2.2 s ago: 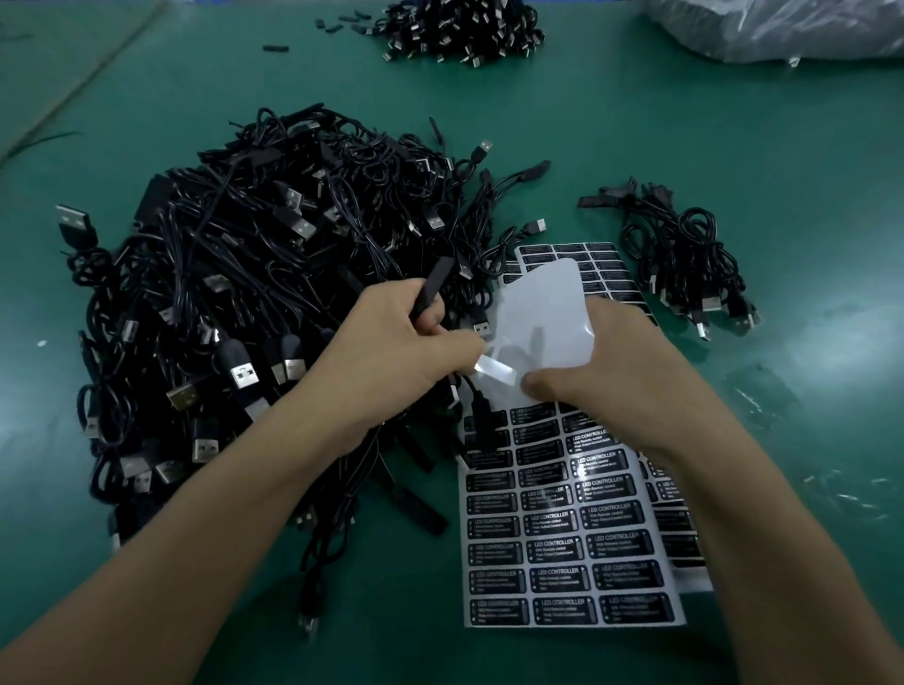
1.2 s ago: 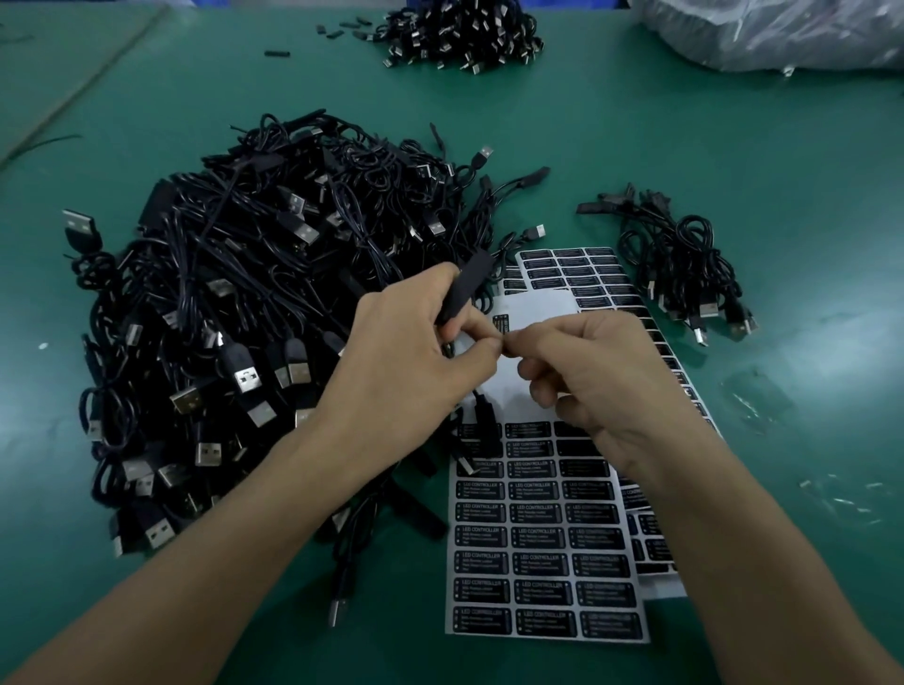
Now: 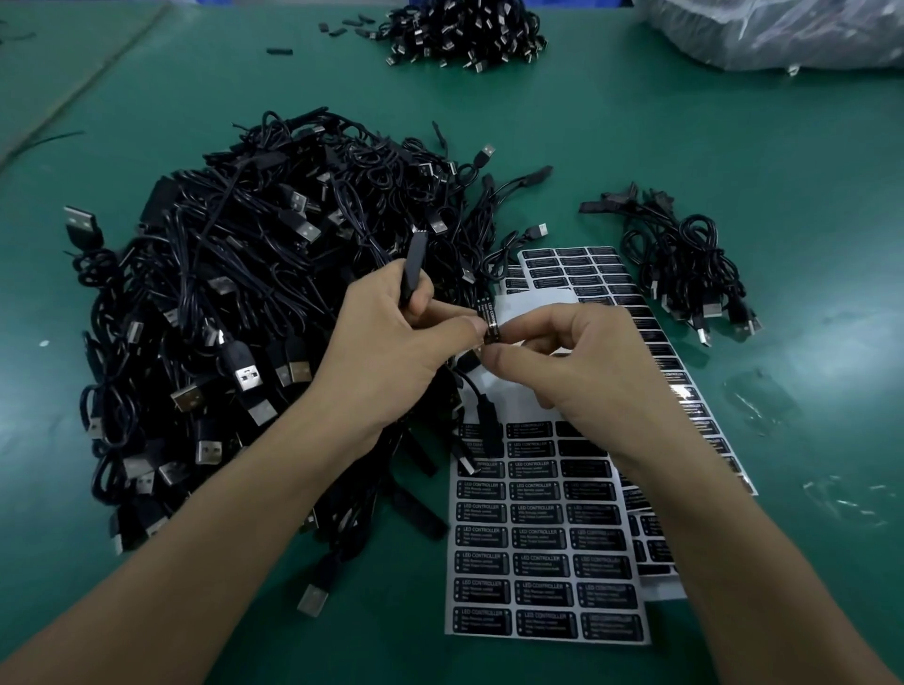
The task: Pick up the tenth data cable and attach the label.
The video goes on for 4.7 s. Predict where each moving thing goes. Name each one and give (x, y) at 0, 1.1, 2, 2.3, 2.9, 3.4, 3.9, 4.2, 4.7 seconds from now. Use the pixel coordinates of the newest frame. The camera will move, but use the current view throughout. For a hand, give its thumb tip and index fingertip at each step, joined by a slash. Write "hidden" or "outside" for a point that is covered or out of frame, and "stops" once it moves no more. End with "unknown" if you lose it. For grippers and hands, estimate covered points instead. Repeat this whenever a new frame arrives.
black USB cable: (414, 270) (417, 273) (445, 289) (423, 278) (416, 273) (446, 275) (495, 303) (503, 313) (505, 319)
small black label: (489, 321) (501, 344) (513, 360) (506, 322) (505, 310) (528, 301) (520, 302) (509, 308) (509, 314)
left hand: (476, 327)/(421, 311) (480, 326)/(418, 314) (504, 374)/(444, 332) (488, 347)/(430, 318) (488, 332)/(422, 309) (444, 297)/(478, 329) (479, 320)/(513, 345) (479, 333)/(516, 359) (492, 337)/(515, 375)
right hand: (477, 349)/(491, 340) (509, 354)/(524, 363) (506, 373)/(528, 378) (509, 326)/(530, 295) (500, 329)/(502, 340) (522, 312)/(528, 340) (511, 315)/(511, 335) (507, 319)/(506, 336) (508, 328)/(505, 348)

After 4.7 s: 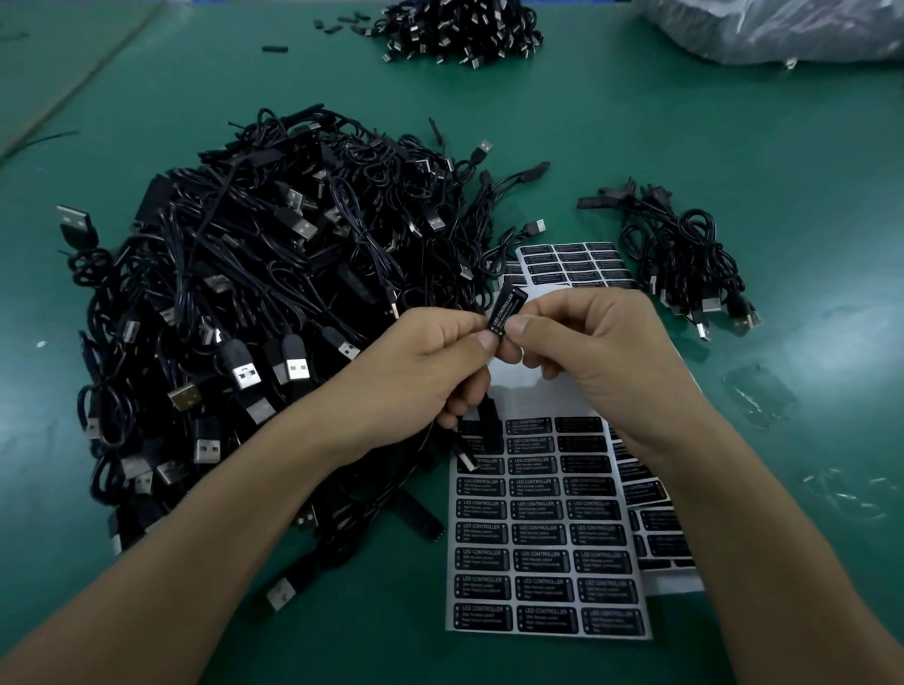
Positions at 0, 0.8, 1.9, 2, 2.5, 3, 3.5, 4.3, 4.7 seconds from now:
left hand: (490, 333)/(514, 372) (499, 344)/(520, 374) (507, 338)/(530, 379) (508, 340)/(531, 379) (509, 342)/(534, 379) (508, 342)/(527, 381) (511, 344)/(522, 378) (488, 329)/(506, 375) (503, 327)/(478, 387)
right hand: (506, 324)/(504, 344) (507, 330)/(507, 353) (506, 328)/(509, 350) (506, 329)/(510, 356) (507, 327)/(510, 352) (506, 330)/(511, 355) (508, 331)/(513, 354) (493, 317)/(512, 322) (501, 310)/(505, 339)

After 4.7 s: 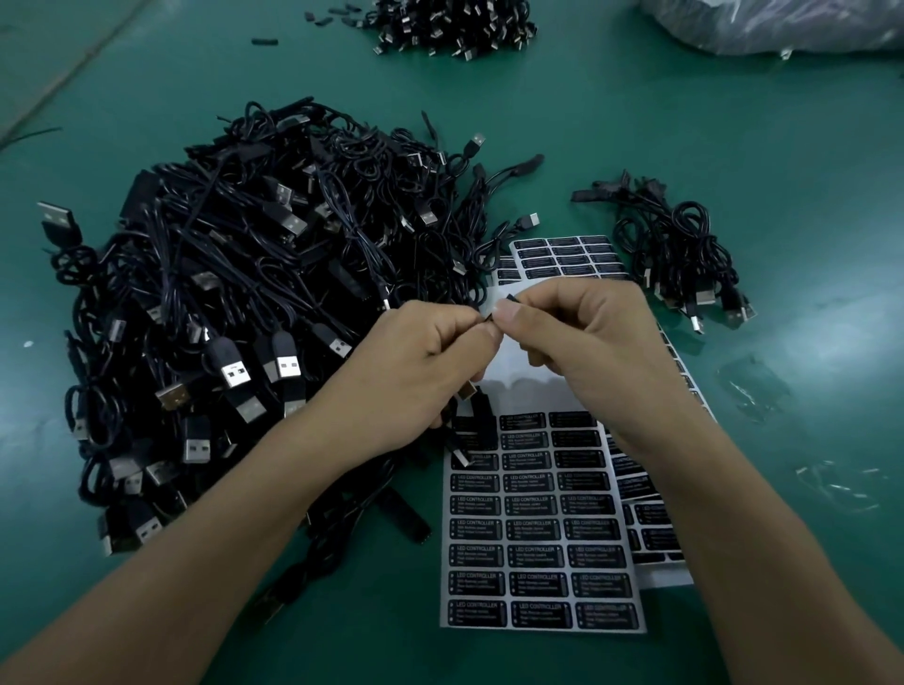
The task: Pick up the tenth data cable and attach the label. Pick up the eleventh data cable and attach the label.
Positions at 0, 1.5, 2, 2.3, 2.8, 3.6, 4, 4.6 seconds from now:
black USB cable: (497, 312) (481, 344) (675, 192) (664, 214) (685, 236) stops
black USB cable: hidden hidden hidden hidden (401, 345) (372, 360) (437, 251) (496, 330)
small black label: (504, 305) (352, 214) hidden hidden hidden hidden hidden hidden
left hand: (496, 321)/(471, 383) (292, 159)/(370, 203) (322, 187)/(376, 221) (323, 195)/(375, 227) (321, 194)/(367, 230) (355, 192)/(397, 247) (421, 236)/(437, 305) (556, 430)/(497, 377)
right hand: (493, 305)/(498, 334) (462, 320)/(450, 321) (669, 162)/(653, 185) (671, 199)/(690, 192) (384, 327)/(442, 330) (387, 424)/(416, 442) (575, 279)/(571, 292) (555, 382)/(544, 354)

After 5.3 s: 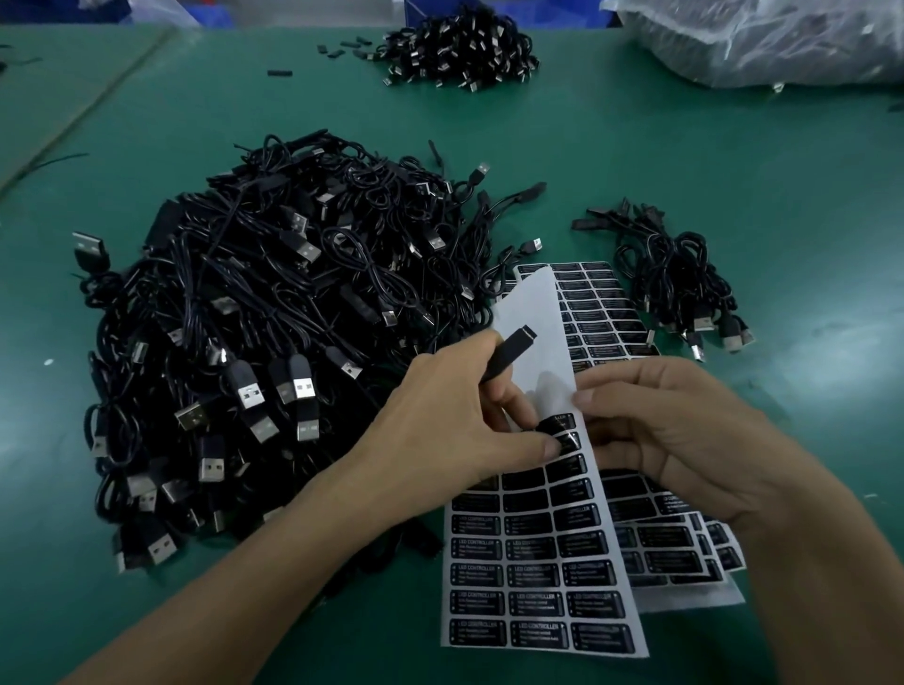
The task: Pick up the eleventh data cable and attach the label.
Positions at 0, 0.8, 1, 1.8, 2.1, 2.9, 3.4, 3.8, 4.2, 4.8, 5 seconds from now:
black USB cable: (507, 353) (497, 349) (497, 347) (432, 307) (434, 312) (461, 302) (493, 327) (500, 333) (503, 327) (503, 335) (503, 335)
small black label: (557, 424) hidden hidden (486, 390) (493, 386) (521, 323) (503, 323) (505, 325) (507, 323) (505, 331) (505, 332)
left hand: (560, 447)/(496, 400) (568, 424)/(490, 392) (571, 420)/(489, 392) (487, 379)/(435, 337) (495, 379)/(438, 343) (455, 315)/(485, 348) (495, 344)/(507, 335) (512, 366)/(496, 354) (501, 354)/(511, 376) (505, 371)/(519, 385) (503, 370)/(520, 384)
right hand: (576, 409)/(556, 409) (539, 399)/(586, 381) (537, 399)/(590, 386) (574, 393)/(590, 386) (496, 409)/(509, 394) (521, 327)/(559, 344) (505, 331)/(511, 328) (503, 330)/(510, 330) (505, 330)/(512, 331) (503, 336)/(507, 338) (506, 338)/(507, 340)

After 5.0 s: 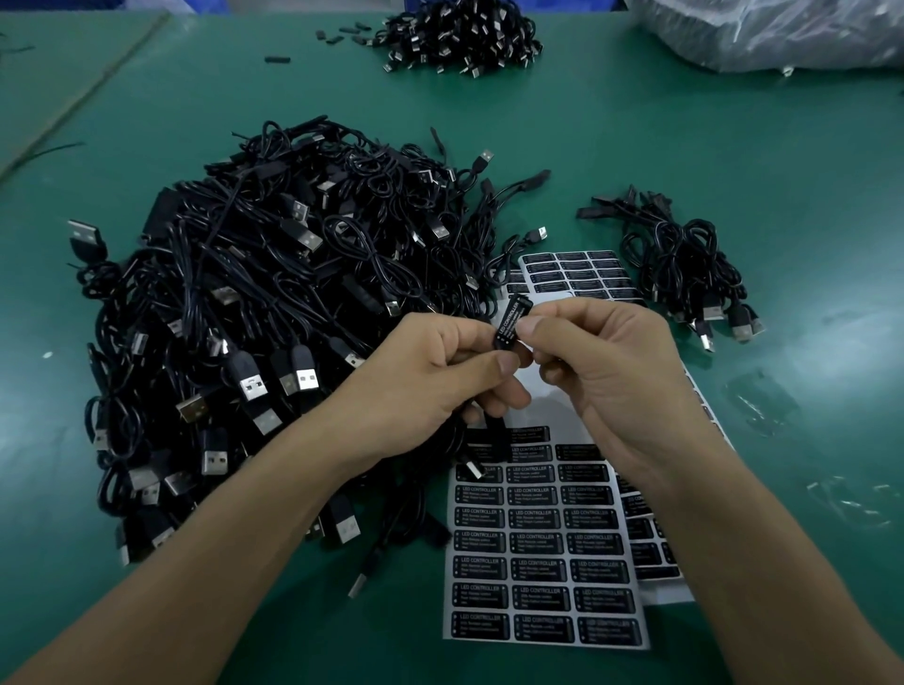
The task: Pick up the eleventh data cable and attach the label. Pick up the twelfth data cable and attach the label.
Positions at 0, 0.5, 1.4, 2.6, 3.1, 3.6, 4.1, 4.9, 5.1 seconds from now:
black USB cable: (510, 325) (511, 325) (507, 323) (511, 335) (418, 360) (489, 332) (705, 238) (684, 254) (684, 254)
black USB cable: hidden hidden hidden hidden hidden hidden hidden (417, 226) (438, 262)
small black label: (513, 321) (515, 322) (510, 320) (512, 334) (410, 220) (370, 234) hidden hidden hidden
left hand: (509, 360)/(527, 374) (513, 360)/(527, 378) (504, 343)/(525, 380) (516, 351)/(526, 381) (426, 225)/(439, 273) (361, 182)/(406, 236) (327, 193)/(358, 223) (348, 215)/(345, 263) (370, 177)/(407, 251)
right hand: (512, 327)/(515, 330) (513, 328)/(516, 334) (514, 333)/(518, 338) (517, 304)/(510, 339) (406, 419)/(415, 366) (477, 344)/(483, 323) (698, 209)/(712, 207) (435, 217)/(427, 248) (461, 275)/(448, 275)

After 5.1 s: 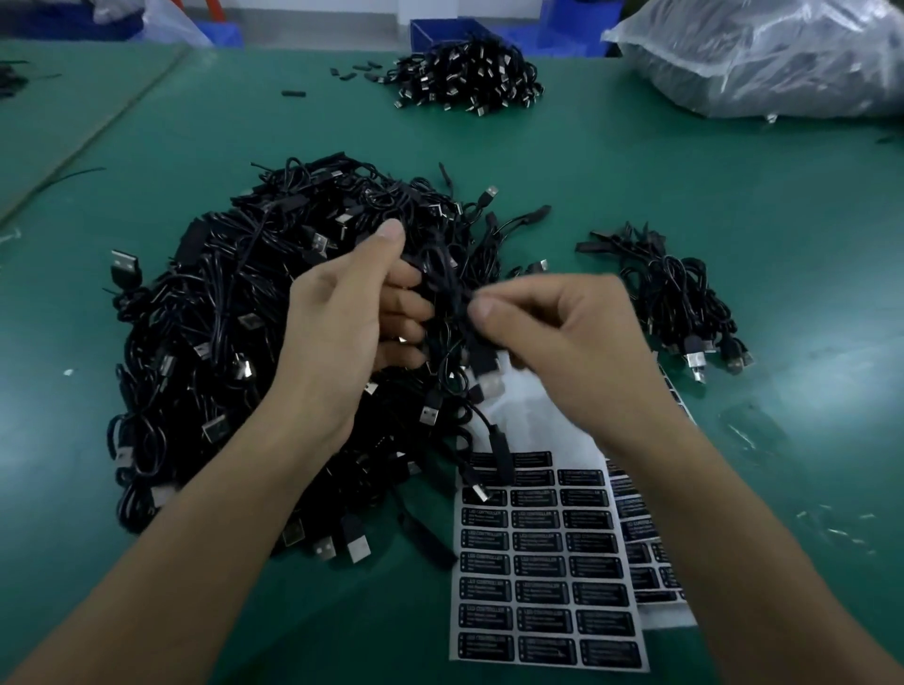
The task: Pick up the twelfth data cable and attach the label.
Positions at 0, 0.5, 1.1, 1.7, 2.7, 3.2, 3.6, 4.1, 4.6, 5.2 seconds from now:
black USB cable: (452, 297) (442, 362) (493, 337) (518, 374) (507, 368) (492, 357) (452, 325) (450, 322) (502, 345) (527, 359)
small black label: (531, 459) (531, 459) (531, 459) (529, 453) (518, 455) (504, 455) (516, 400) (507, 388) (556, 353) (541, 351)
left hand: (394, 219)/(424, 286) (431, 280)/(465, 279) (465, 340)/(474, 383) (532, 465)/(496, 425) (520, 450)/(498, 412) (509, 432)/(469, 406) (500, 393)/(444, 363) (503, 386)/(445, 358) (483, 353)/(510, 393) (533, 392)/(523, 387)
right hand: (473, 309)/(461, 309) (466, 457)/(463, 445) (619, 332)/(616, 325) (542, 440)/(537, 378) (538, 435)/(533, 375) (555, 425)/(557, 378) (543, 395)/(559, 393) (507, 400)/(513, 394) (551, 362)/(558, 363) (547, 357)/(541, 358)

